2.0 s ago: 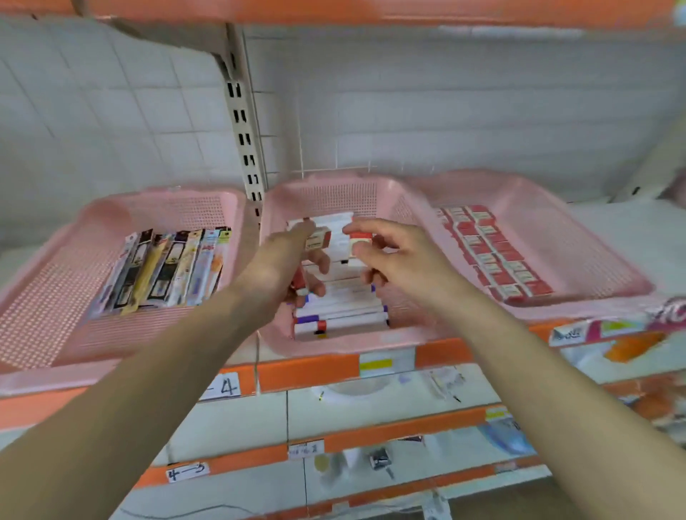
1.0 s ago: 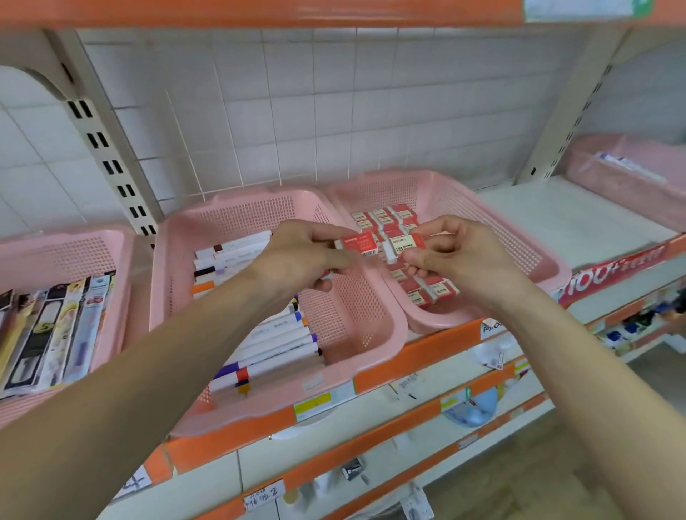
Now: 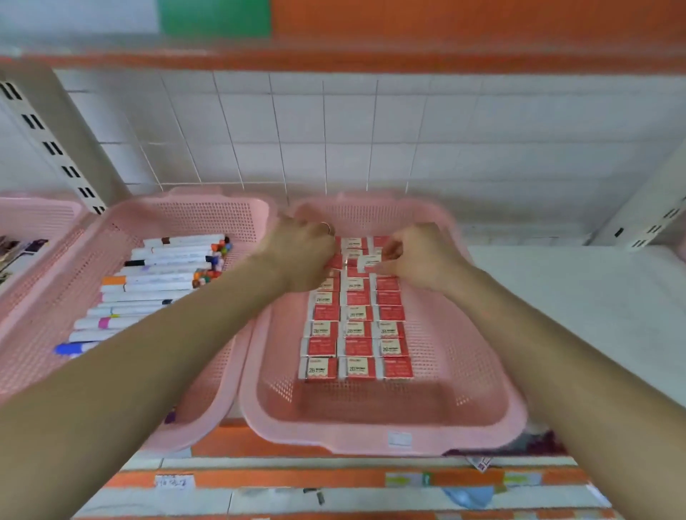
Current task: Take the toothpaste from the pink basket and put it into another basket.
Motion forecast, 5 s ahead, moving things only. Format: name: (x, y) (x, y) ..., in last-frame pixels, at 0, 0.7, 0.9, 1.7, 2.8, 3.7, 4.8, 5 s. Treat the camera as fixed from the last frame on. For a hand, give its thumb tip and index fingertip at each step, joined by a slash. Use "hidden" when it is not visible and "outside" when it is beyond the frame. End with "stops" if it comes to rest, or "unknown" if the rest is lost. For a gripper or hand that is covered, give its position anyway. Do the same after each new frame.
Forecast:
red and white eraser: (336, 261) (332, 263) (324, 269) hidden hidden hidden hidden hidden
red and white eraser: (367, 264) (354, 270) (351, 268) (363, 238) (379, 273) (383, 266) hidden hidden
left hand: (335, 255)/(323, 252) (333, 254)/(331, 243) (318, 218)/(336, 205) (329, 247)/(329, 243) (318, 294)/(330, 268) (316, 269)/(319, 249) (330, 268)/(324, 262) (346, 267)/(333, 242)
right hand: (367, 272)/(376, 262) (357, 271)/(361, 271) (351, 251)/(349, 240) (359, 238)/(367, 206) (377, 274)/(394, 273) (378, 278)/(368, 245) (373, 273)/(368, 254) (380, 259)/(377, 243)

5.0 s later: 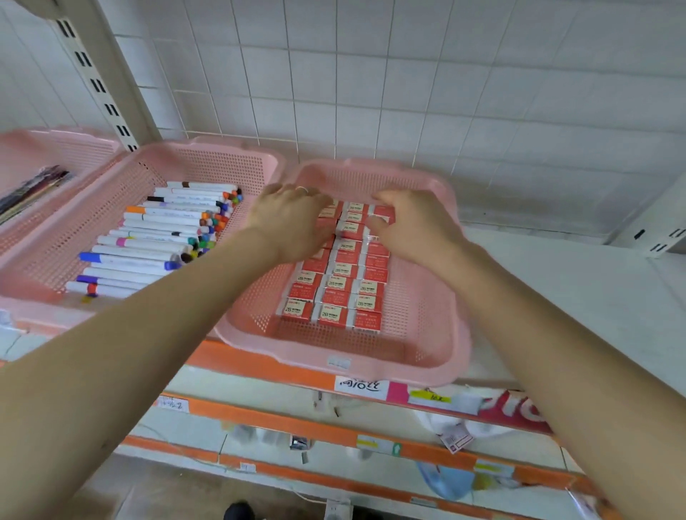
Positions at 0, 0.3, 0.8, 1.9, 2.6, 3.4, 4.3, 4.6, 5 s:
left hand: (334, 222)/(329, 200) (361, 249)/(353, 229) (528, 389)/(481, 324) outside outside outside outside outside outside
right hand: (366, 218)/(369, 204) (411, 251)/(412, 225) (641, 391)/(629, 330) outside outside outside outside outside outside

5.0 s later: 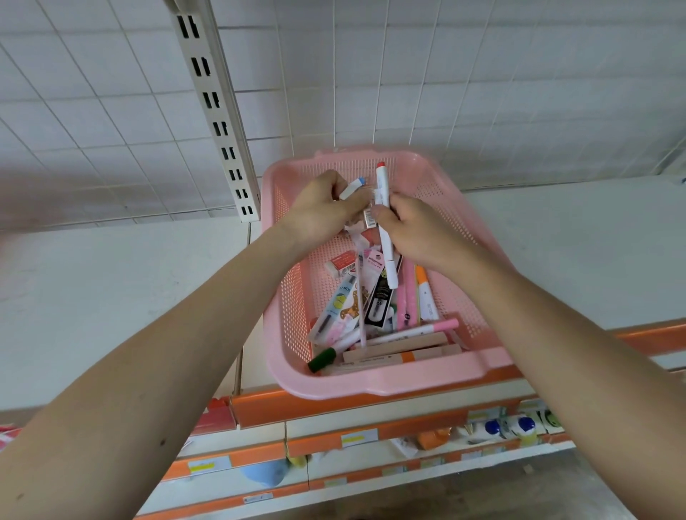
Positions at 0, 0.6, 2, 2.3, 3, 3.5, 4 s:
red and white eraser: hidden (335, 198) outside outside outside hidden hidden
white marker with red tip: (384, 209) (397, 164) outside outside outside outside outside
white marker with light blue band: (389, 252) (380, 191) outside outside outside outside outside
long white refill packet with barcode: (360, 287) (346, 293) hidden hidden hidden hidden hidden
left hand: (372, 191)/(349, 198) (340, 169)/(349, 179) outside outside outside outside outside
right hand: (373, 204)/(374, 219) (374, 161)/(372, 172) outside outside outside outside outside

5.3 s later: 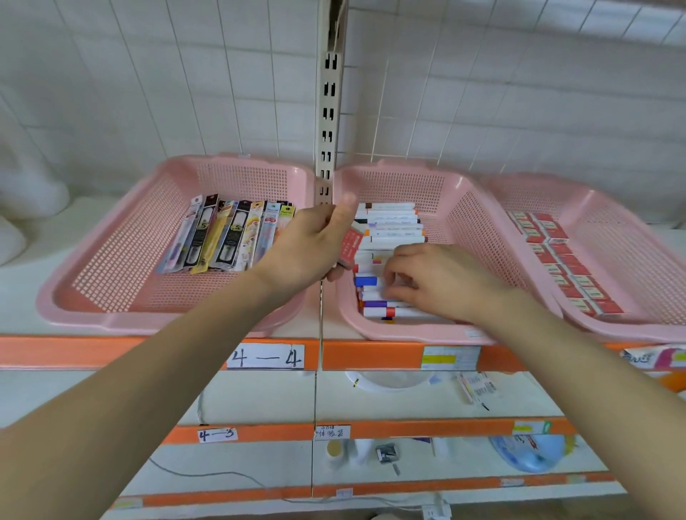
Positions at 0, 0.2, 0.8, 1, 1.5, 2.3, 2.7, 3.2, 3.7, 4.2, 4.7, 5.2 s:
red and white eraser: hidden (345, 266) (455, 258) (542, 265) (681, 294) (570, 241) (538, 234) (532, 242) stops
red and white eraser: (349, 247) (362, 245) (516, 255) (624, 282) outside (607, 234) (549, 236) (537, 246) stops
white marker with light blue band: (375, 296) (399, 295) stops
left hand: (355, 194)/(349, 242) (363, 186)/(370, 256) (445, 240)/(469, 245) (532, 268)/(549, 254) (677, 313)/(650, 288) (572, 247)/(565, 232) (533, 237)/(528, 230) (529, 242)/(511, 232) (510, 228)/(508, 229) (512, 234)/(506, 232) (517, 246)/(498, 234) (512, 242)/(496, 230)
right hand: (381, 286)/(385, 276) (387, 252)/(382, 216) (523, 260)/(523, 248) (654, 277)/(641, 277) outside (620, 241)/(611, 219) (561, 243)/(548, 228) (549, 249)/(542, 234) (546, 246)/(535, 227) (543, 246)/(537, 227) (570, 242)/(558, 235) (566, 234)/(554, 224)

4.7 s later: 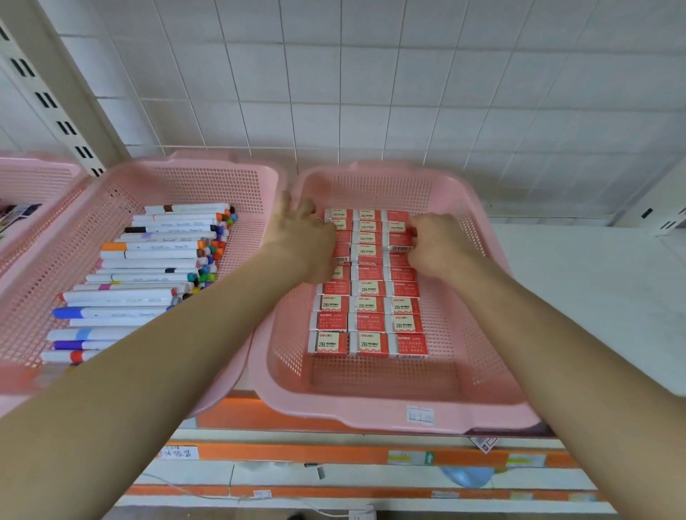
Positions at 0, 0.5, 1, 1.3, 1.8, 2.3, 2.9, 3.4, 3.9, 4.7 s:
left hand: (334, 258)/(322, 241) (335, 252)/(321, 235) (339, 256)/(326, 237) (363, 243)/(341, 224) (488, 245)/(469, 199) outside outside outside outside outside
right hand: (408, 251)/(398, 241) (409, 241)/(401, 227) (398, 247)/(397, 235) (395, 228)/(392, 217) (548, 254)/(557, 222) outside outside outside outside outside

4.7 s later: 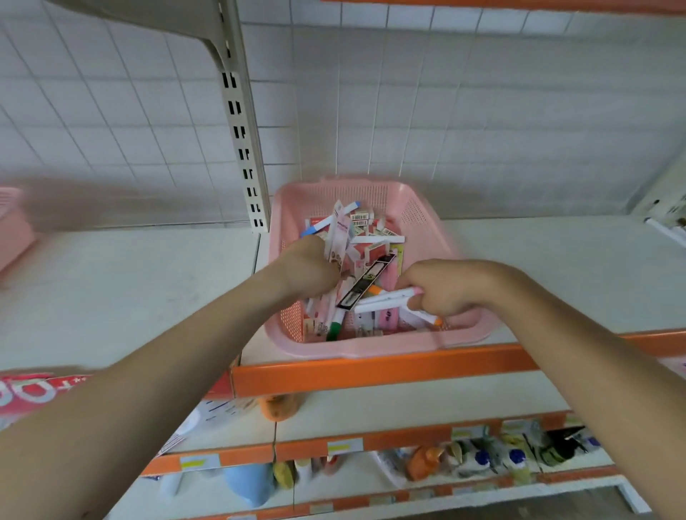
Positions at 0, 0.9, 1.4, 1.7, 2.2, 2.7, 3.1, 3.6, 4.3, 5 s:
pink refill packet with bear picture: (337, 244) (325, 212) (260, 216) (120, 224) outside outside outside outside outside outside
pair of white markers with orange and pink ends: (405, 305) (388, 238) (307, 242) (195, 251) outside outside outside outside outside outside
white marker with pink cap: (388, 299) (377, 211) (299, 193) (172, 196) outside outside outside outside outside hidden
left hand: (331, 271)/(338, 275) (348, 191)/(351, 236) (297, 205)/(305, 240) (170, 221)/(178, 248) outside outside outside outside outside outside
right hand: (414, 302)/(412, 311) (397, 244)/(377, 231) (319, 219)/(306, 234) (189, 225)/(185, 243) outside outside outside outside outside outside

